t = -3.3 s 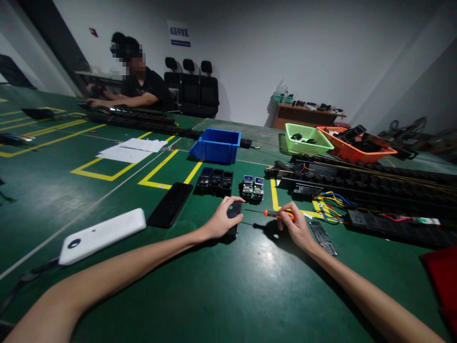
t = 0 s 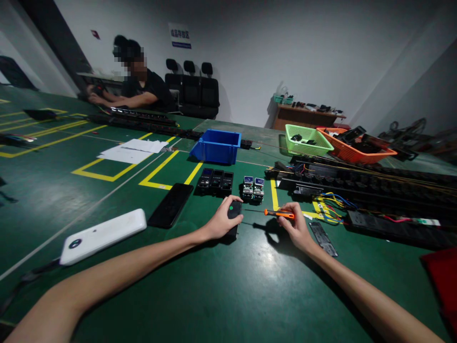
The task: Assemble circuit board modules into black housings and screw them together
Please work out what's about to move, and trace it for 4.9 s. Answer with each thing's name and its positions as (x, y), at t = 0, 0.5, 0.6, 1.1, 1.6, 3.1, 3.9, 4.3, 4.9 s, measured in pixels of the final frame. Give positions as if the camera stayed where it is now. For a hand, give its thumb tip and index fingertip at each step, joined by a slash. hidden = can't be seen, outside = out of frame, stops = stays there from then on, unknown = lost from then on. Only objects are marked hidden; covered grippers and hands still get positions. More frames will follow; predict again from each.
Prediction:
right hand: (280, 217)/(283, 211) (281, 213)/(283, 215) (281, 212)/(283, 216) (281, 216)/(283, 213) (281, 213)/(282, 216) (280, 213)/(282, 220) (278, 215)/(278, 219) (276, 217)/(279, 212) (279, 215)/(280, 215)

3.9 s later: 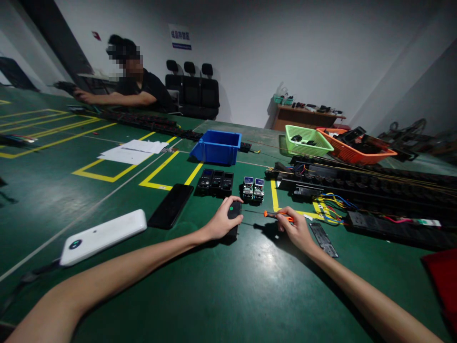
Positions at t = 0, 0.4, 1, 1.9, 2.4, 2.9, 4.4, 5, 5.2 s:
right hand: (278, 215)/(278, 220) (276, 218)/(279, 212) (279, 215)/(280, 216) (279, 217)/(280, 215) (279, 214)/(280, 219) (277, 218)/(278, 215) (272, 226)/(269, 222) (273, 221)/(272, 230) (271, 219)/(273, 230)

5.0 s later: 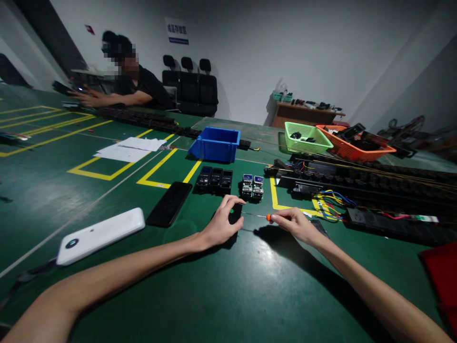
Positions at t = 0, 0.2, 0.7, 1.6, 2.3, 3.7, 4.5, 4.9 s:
orange-handled screwdriver: (271, 218) (271, 217) (270, 213) (267, 216) (267, 213) (249, 206) (266, 211) (264, 215)
left hand: (242, 218)/(247, 206) (242, 217)/(246, 204) (240, 211)/(241, 206) (239, 217)/(237, 202) (240, 218)/(239, 205) (242, 220)/(242, 205) (240, 214)/(238, 200) (242, 214)/(237, 200)
right hand: (272, 218)/(271, 227) (271, 216)/(272, 227) (272, 216)/(269, 218) (268, 219)/(267, 222) (269, 216)/(268, 218) (244, 210)/(247, 213) (267, 212)/(266, 211) (267, 217)/(266, 215)

